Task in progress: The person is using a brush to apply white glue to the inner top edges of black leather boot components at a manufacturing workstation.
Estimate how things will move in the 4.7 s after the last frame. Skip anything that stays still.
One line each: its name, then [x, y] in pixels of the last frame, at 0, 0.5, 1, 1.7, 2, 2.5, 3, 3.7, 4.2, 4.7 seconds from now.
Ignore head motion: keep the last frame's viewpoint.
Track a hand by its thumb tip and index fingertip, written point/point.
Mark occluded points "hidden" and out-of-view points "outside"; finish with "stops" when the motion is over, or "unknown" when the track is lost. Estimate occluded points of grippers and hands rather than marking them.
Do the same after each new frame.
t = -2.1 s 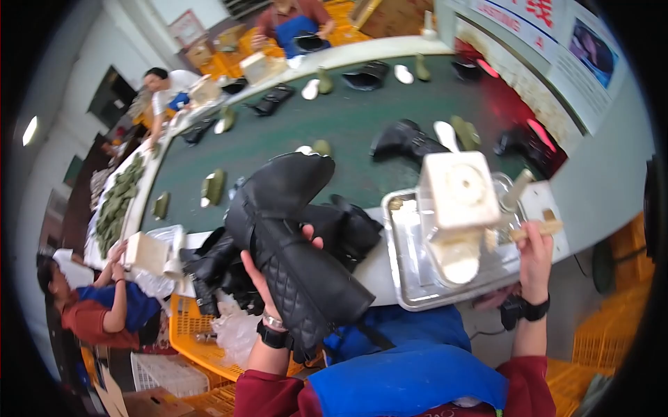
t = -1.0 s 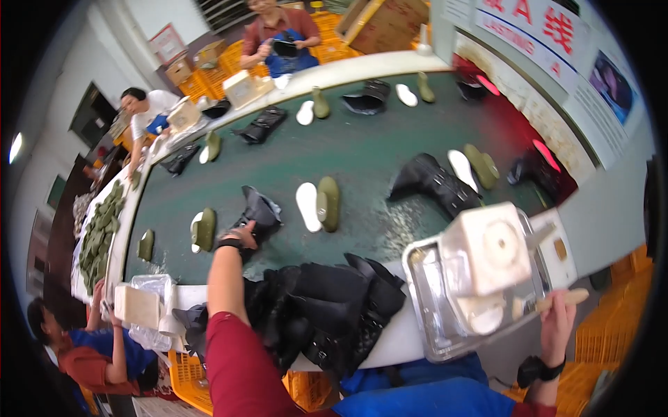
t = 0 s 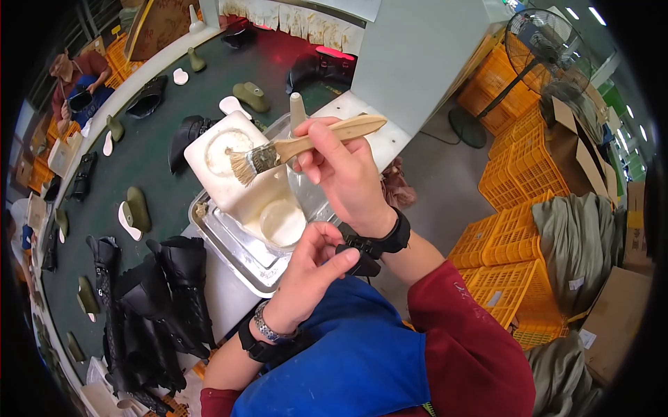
wooden glue brush: [305, 143] [294, 154] [285, 171] [282, 214] [288, 209] [297, 203] [291, 215] [288, 218] [278, 198] [264, 230]
black leather boot upper: [157, 299] [157, 299] [157, 299] [146, 307] [148, 299] [156, 299] [147, 327] [182, 306] [251, 314] [252, 316]
left hand: [351, 249]/[342, 242] [305, 233]/[315, 248] [251, 285]/[256, 307] [179, 322]/[136, 321] [180, 311]/[140, 318] [184, 312]/[142, 317] [141, 365]/[136, 314] [204, 373]/[196, 335] [239, 368]/[242, 330] [243, 371]/[237, 321]
right hand: [319, 127]/[298, 134] [307, 140]/[287, 144] [283, 167]/[273, 168] [275, 214]/[276, 213] [280, 207]/[281, 206] [284, 209]/[284, 206] [286, 220]/[293, 218] [281, 229]/[296, 227] [269, 205]/[268, 207] [253, 248]/[252, 244]

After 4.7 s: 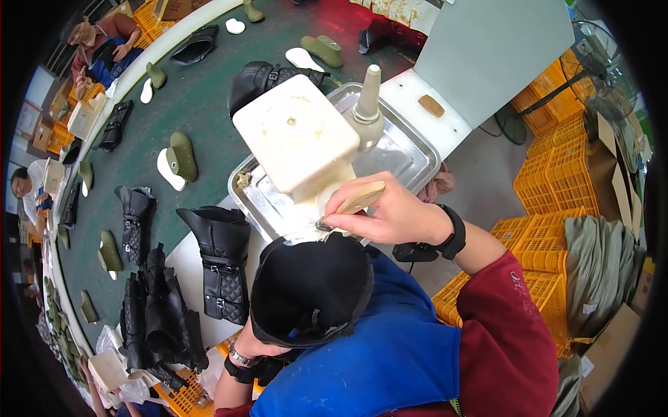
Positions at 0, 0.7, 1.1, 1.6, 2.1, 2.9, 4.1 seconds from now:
wooden glue brush: [350, 205] [352, 181] [340, 185] [365, 175] [345, 181] [342, 168] [322, 239]
black leather boot upper: [308, 292] [304, 287] [303, 293] [296, 284] [285, 293] [286, 303] [229, 291]
left hand: [288, 350]/[285, 295] [312, 342]/[249, 287] [310, 345]/[248, 289] [309, 338]/[236, 304] [295, 340]/[234, 297] [298, 357]/[229, 312] [268, 319]/[211, 328]
right hand: [335, 224]/[333, 219] [335, 194]/[334, 192] [324, 198]/[324, 197] [347, 181]/[346, 188] [326, 191]/[324, 192] [323, 177]/[322, 177] [312, 239]/[310, 241]

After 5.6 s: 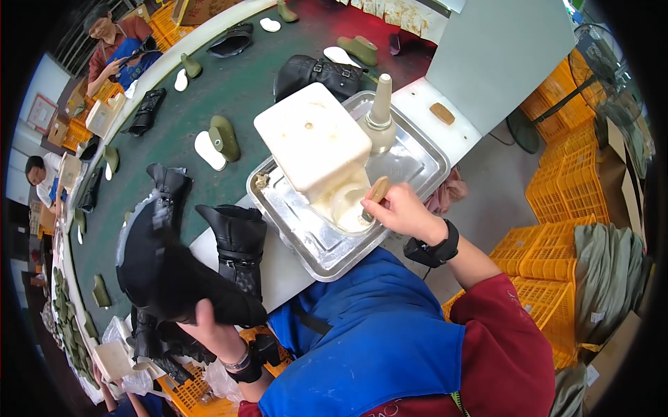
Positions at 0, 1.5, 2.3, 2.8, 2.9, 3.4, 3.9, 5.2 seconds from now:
wooden glue brush: [374, 198] [350, 190] [326, 213] [374, 165] [389, 159] [393, 142] [283, 207] [280, 228]
black leather boot upper: [177, 276] [251, 249] [234, 242] [203, 243] [180, 244] [239, 270] [299, 293] [310, 302]
left hand: [201, 304]/[172, 283] [280, 283]/[231, 278] [249, 278]/[225, 280] [240, 293]/[169, 274] [209, 301]/[172, 263] [198, 292]/[222, 256] [265, 300]/[270, 256] [277, 335]/[270, 285]
right hand: [369, 202]/[374, 203] [338, 189]/[333, 193] [313, 220]/[312, 222] [369, 160]/[361, 164] [387, 150]/[376, 155] [395, 132]/[383, 136] [271, 227]/[265, 220] [281, 250]/[306, 237]

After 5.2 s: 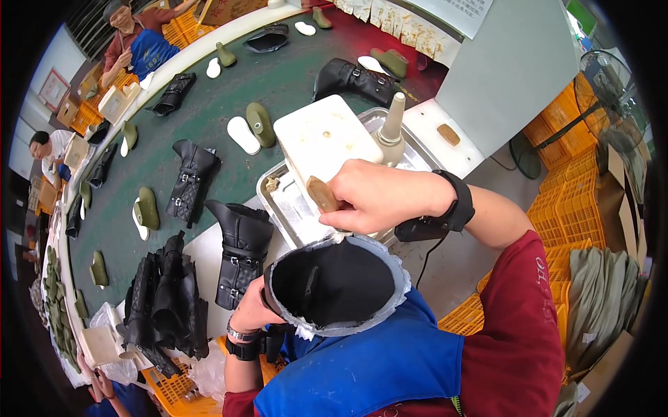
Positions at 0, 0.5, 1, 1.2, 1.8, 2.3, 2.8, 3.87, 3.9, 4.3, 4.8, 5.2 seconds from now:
wooden glue brush: [327, 202] [326, 203] [367, 171] [381, 196] [349, 213] stops
black leather boot upper: [333, 289] [329, 288] [300, 272] [233, 278] [182, 272] [266, 239] [269, 222] [246, 226] [243, 226] [233, 234] [228, 236] [90, 283]
left hand: [298, 321]/[293, 271] [294, 322]/[287, 275] [277, 316]/[260, 279] [227, 312]/[211, 279] [176, 307]/[180, 289] [273, 286]/[255, 258] [293, 309]/[281, 261] [245, 287]/[210, 276] [242, 286]/[211, 277] [238, 298]/[217, 279] [236, 300]/[229, 285] [101, 329]/[102, 318]
right hand: [327, 222]/[349, 214] [322, 217]/[331, 214] [357, 187]/[360, 189] [372, 199]/[372, 199] [374, 211]/[375, 210] [324, 272]/[313, 264] [317, 265]/[308, 268] [287, 289]/[272, 267] [285, 290]/[271, 266] [265, 294]/[255, 275] [262, 293]/[249, 265] [360, 265]/[345, 255]

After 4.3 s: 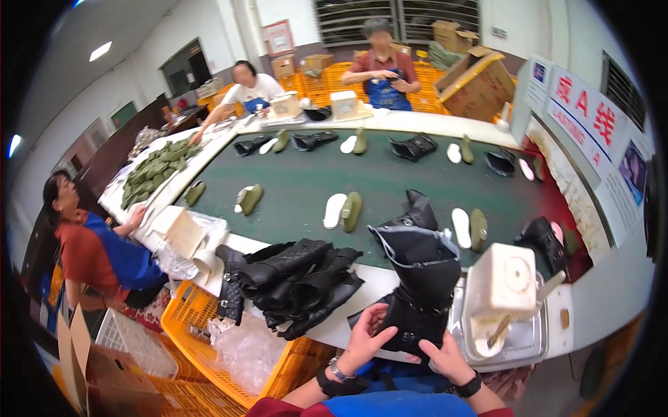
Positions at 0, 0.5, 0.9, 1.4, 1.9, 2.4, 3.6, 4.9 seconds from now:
black leather boot upper: [420, 289] [415, 287] [308, 219] [264, 190] [292, 209] stops
black leather boot upper: [367, 315] [367, 315] [367, 315] [367, 315] [367, 315] [367, 315] [374, 301] [414, 304]
left hand: [396, 330]/[387, 307] [391, 331]/[393, 318] [259, 247]/[265, 241] [248, 196]/[246, 197] [256, 205]/[249, 198] [255, 198]/[252, 183] [359, 329]/[342, 292] [398, 355]/[372, 299]
right hand: [421, 342]/[420, 325] [416, 340]/[418, 316] [474, 367]/[468, 356] [500, 408]/[495, 413] [495, 410]/[491, 413] [490, 406]/[488, 407] outside unknown

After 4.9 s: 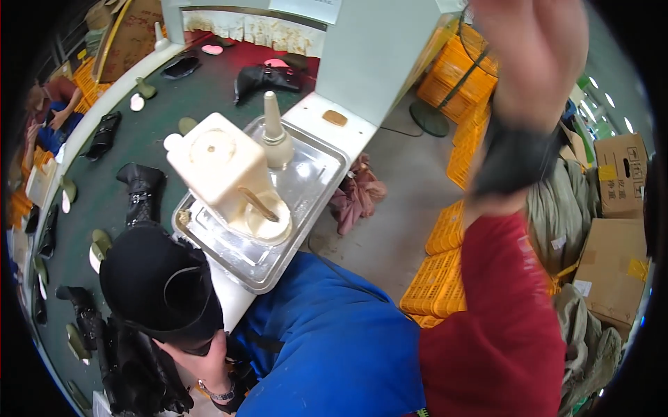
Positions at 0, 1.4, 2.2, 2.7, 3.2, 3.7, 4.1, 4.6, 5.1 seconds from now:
wooden glue brush: [259, 204] [259, 204] [259, 204] [259, 204] [253, 213] [275, 202] [301, 191] [271, 200] [279, 210]
black leather boot upper: [162, 290] [194, 301] [200, 306] [155, 325] [155, 329] [204, 309] [232, 307] [259, 299] [256, 307]
thin black strip: [179, 284] [215, 301] [188, 259] [218, 237] [222, 267] [222, 267] hidden hidden hidden
left hand: [215, 332]/[148, 324] [250, 334]/[174, 322] [248, 340]/[180, 322] [205, 351]/[144, 354] [204, 364]/[153, 349] [212, 361]/[197, 317] [228, 345]/[222, 298] [233, 355]/[238, 301] [246, 386]/[234, 317]

